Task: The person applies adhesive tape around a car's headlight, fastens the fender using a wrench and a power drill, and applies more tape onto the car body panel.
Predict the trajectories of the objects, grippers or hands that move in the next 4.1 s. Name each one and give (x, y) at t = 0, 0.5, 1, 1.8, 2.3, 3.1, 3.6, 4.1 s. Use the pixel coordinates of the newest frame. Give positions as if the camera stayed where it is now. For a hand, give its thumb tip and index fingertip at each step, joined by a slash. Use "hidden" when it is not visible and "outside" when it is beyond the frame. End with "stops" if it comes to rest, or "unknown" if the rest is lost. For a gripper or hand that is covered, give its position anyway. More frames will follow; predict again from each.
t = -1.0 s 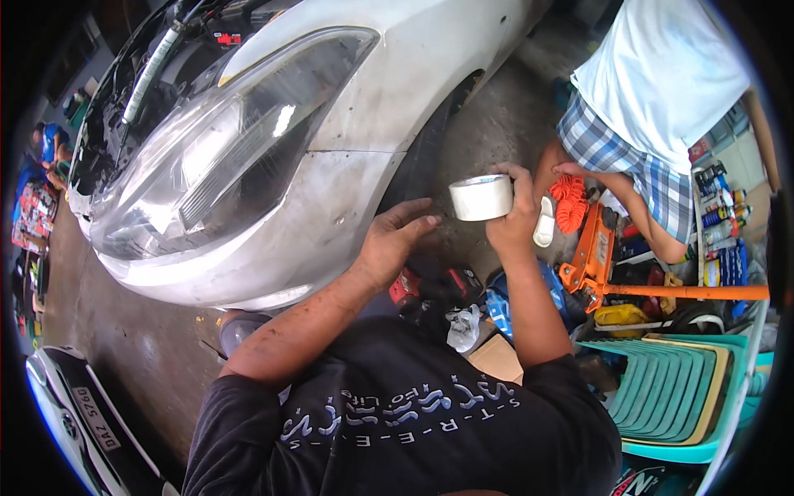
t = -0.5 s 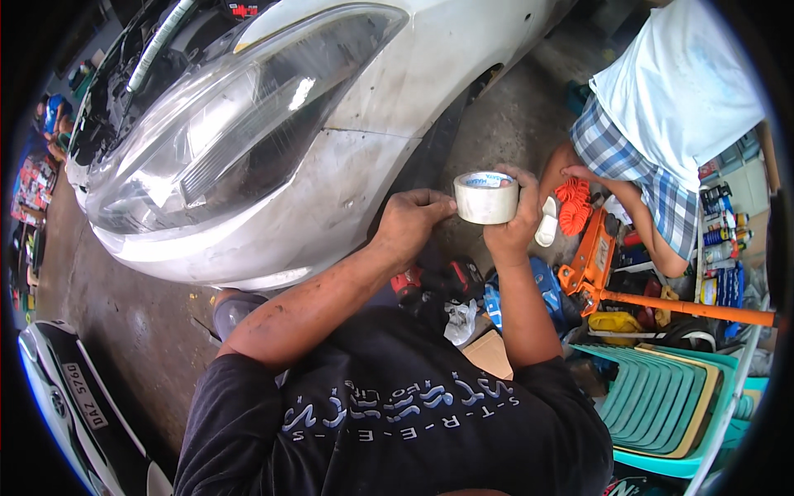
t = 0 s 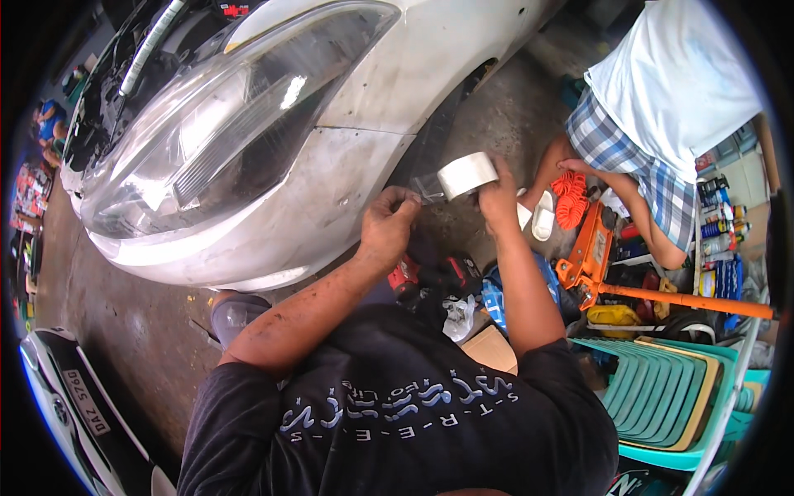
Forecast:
roll of clear adhesive tape: (468, 176) (489, 145) (463, 138) (430, 133) (432, 178) (413, 149) (419, 102) (440, 1)
left hand: (417, 197)/(419, 200) (420, 194)/(423, 196) (409, 188)/(404, 197) (421, 235)/(418, 218) (416, 283)/(427, 269) (402, 215)/(413, 204) (410, 215)/(417, 200) (416, 217)/(426, 197)
right hand: (479, 172)/(479, 149) (496, 132)/(515, 103) (479, 126)/(480, 104) (453, 131)/(436, 121) (455, 170)/(435, 168) (437, 143)/(408, 139) (440, 87)/(417, 83) outside

